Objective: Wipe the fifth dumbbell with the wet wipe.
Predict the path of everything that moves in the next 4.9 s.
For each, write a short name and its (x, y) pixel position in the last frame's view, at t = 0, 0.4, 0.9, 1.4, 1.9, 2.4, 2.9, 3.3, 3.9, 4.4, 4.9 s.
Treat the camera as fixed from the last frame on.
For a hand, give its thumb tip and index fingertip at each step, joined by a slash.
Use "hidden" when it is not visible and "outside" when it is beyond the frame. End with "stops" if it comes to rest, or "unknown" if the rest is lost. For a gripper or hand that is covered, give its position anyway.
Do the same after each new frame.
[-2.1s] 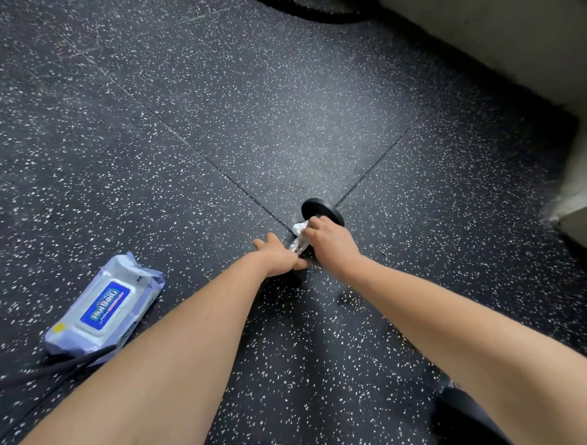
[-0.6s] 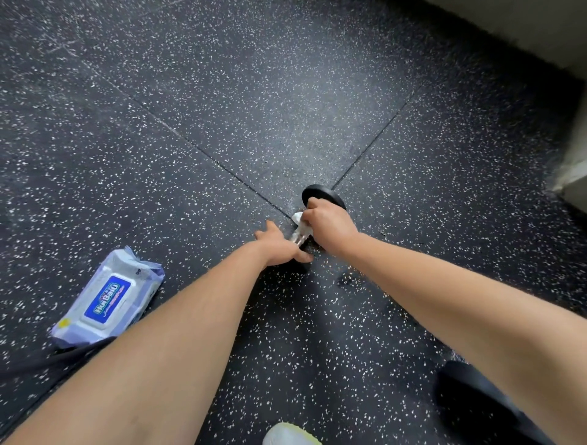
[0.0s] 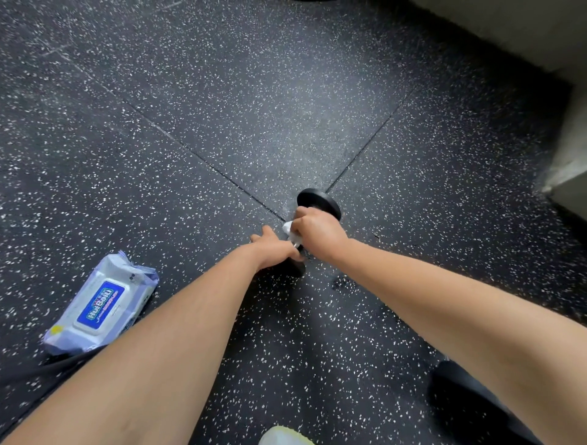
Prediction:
small black dumbbell with chrome handle: (302, 232) (302, 234) (301, 234) (302, 233) (303, 234) (306, 236) (306, 236) (304, 237) (308, 236) (311, 240) (312, 239)
white wet wipe: (290, 229) (297, 225) (299, 224) (303, 217) (298, 225) (291, 239) (291, 243) (300, 227) (294, 239) (301, 236) (294, 248)
left hand: (299, 259)/(262, 226) (306, 264)/(260, 230) (308, 265)/(262, 228) (307, 265)/(261, 227) (303, 261)/(264, 229) (310, 268)/(264, 229) (309, 267)/(266, 232) (312, 267)/(265, 230) (309, 264)/(269, 232) (320, 273)/(272, 234) (314, 273)/(274, 234)
right hand: (300, 236)/(298, 236) (308, 228)/(306, 229) (307, 231)/(305, 229) (317, 225)/(311, 223) (311, 229)/(308, 227) (304, 248)/(304, 248) (303, 251)/(302, 251) (315, 232)/(311, 233) (306, 253)/(304, 246) (313, 242)/(314, 243) (309, 263)/(308, 261)

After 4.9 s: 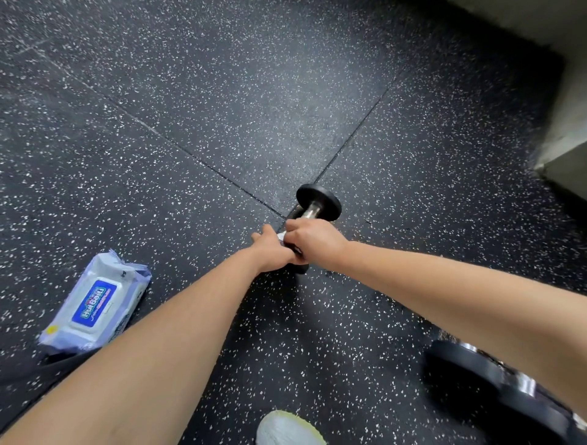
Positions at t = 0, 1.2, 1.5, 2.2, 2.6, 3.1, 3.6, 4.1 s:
small black dumbbell with chrome handle: (302, 228) (317, 236) (327, 243) (330, 246) (330, 246) (330, 246) (330, 246) (322, 239)
white wet wipe: (283, 238) (327, 250) (393, 323) outside outside hidden (428, 197) (323, 231)
left hand: (305, 262)/(264, 225) (326, 266)/(287, 238) (324, 276)/(301, 241) (472, 356)/(437, 275) unknown
right hand: (299, 252)/(298, 250) (340, 253)/(333, 258) (401, 322)/(392, 322) outside unknown

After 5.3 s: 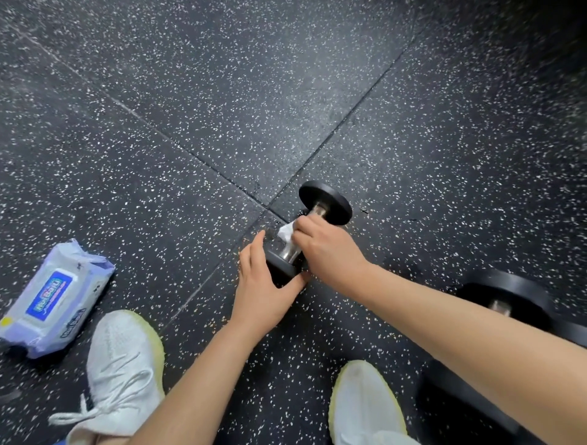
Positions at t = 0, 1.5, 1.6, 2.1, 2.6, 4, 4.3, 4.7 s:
small black dumbbell with chrome handle: (303, 235) (306, 237) (306, 239) (307, 238) (307, 239) (314, 241) stops
white wet wipe: (287, 232) (294, 233) (307, 218) (314, 214) (315, 217) (305, 235) (317, 219) (309, 231)
left hand: (306, 275)/(264, 231) (308, 276)/(269, 238) (311, 277)/(268, 237) (313, 278)/(269, 237) (307, 277)/(271, 241) (312, 276)/(275, 247) (313, 273)/(275, 245) (315, 274)/(279, 248)
right hand: (310, 246)/(303, 246) (315, 244)/(309, 245) (329, 231)/(319, 228) (336, 234)/(323, 228) (337, 238)/(324, 230) (324, 256)/(315, 250) (340, 240)/(328, 234) (330, 248)/(320, 242)

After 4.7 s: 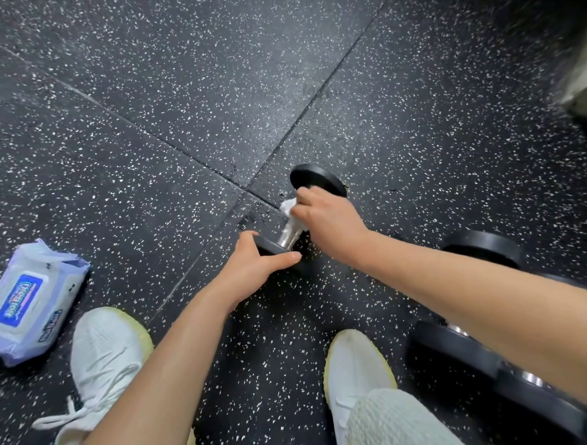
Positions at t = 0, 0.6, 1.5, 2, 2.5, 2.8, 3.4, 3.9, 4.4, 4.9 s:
small black dumbbell with chrome handle: (297, 218) (300, 221) (302, 221) (303, 221) (303, 222) (306, 223) (305, 223) (307, 223) (312, 225) (312, 227)
white wet wipe: (290, 208) (299, 199) (299, 205) (291, 217) (286, 231) (306, 207) (282, 237) (285, 237) (296, 226) (305, 217)
left hand: (299, 249)/(260, 229) (305, 252)/(263, 230) (303, 252)/(265, 231) (306, 254)/(268, 236) (298, 253)/(273, 243) (307, 255)/(274, 244) (306, 258)/(275, 244) (305, 257)/(277, 246) (314, 261)/(280, 248) (311, 255)/(277, 240)
right hand: (313, 223)/(302, 218) (322, 220)/(312, 213) (322, 227)/(313, 221) (310, 240)/(302, 234) (308, 250)/(298, 246) (324, 224)/(315, 219) (305, 259)/(297, 256) (308, 253)/(301, 251) (320, 241)/(307, 236) (326, 229)/(313, 223)

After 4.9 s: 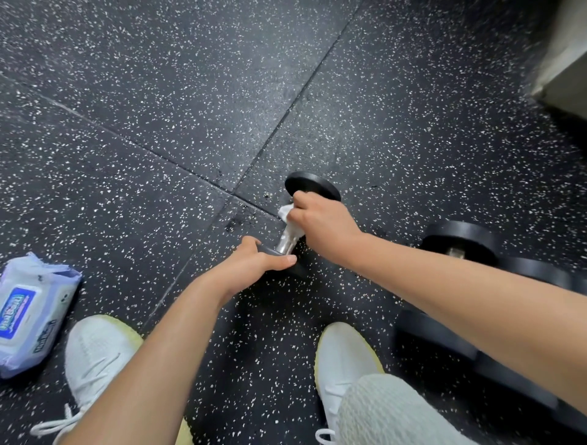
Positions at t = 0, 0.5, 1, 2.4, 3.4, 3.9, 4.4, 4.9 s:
small black dumbbell with chrome handle: (294, 226) (296, 227) (299, 229) (306, 230) (311, 231) (311, 232) (314, 234) (317, 233)
white wet wipe: (288, 217) (297, 202) (299, 203) (296, 222) (295, 241) (303, 232) (300, 244) (309, 240)
left hand: (294, 252)/(263, 240) (298, 254)/(266, 242) (304, 254)/(267, 240) (316, 263)/(273, 242) (313, 270)/(279, 244) (315, 270)/(280, 242) (311, 263)/(282, 242) (316, 265)/(284, 242)
right hand: (309, 227)/(296, 222) (317, 213)/(305, 208) (318, 217)/(308, 212) (319, 240)/(312, 237) (315, 257)/(304, 252) (312, 242)/(306, 238) (306, 253)/(302, 250) (310, 244)/(308, 242)

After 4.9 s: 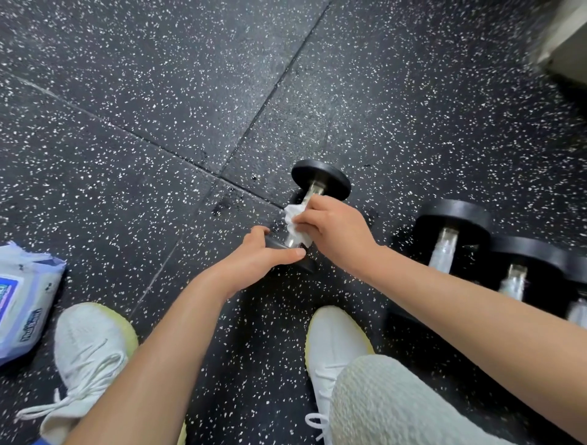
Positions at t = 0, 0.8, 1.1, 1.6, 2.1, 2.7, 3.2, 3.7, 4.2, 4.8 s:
small black dumbbell with chrome handle: (305, 216) (305, 217) (306, 217) (309, 220) (313, 222) (315, 220) (323, 225) (325, 227) stops
white wet wipe: (296, 223) (298, 221) (299, 211) (300, 215) (318, 207) (315, 216) (314, 229) (315, 228) (323, 216) (329, 210)
left hand: (303, 249)/(271, 225) (307, 251)/(273, 225) (308, 250)/(274, 225) (315, 253)/(274, 224) (326, 258)/(275, 227) (320, 256)/(277, 226) (337, 270)/(284, 231) (340, 277)/(287, 233) (336, 271)/(288, 233) (338, 269)/(289, 235)
right hand: (297, 227)/(295, 225) (306, 229)/(306, 228) (313, 219)/(309, 214) (314, 228)/(306, 219) (333, 217)/(323, 212) (323, 220)/(319, 218) (323, 235)/(316, 232) (320, 232)/(318, 233) (328, 219)/(324, 221) (341, 214)/(337, 211)

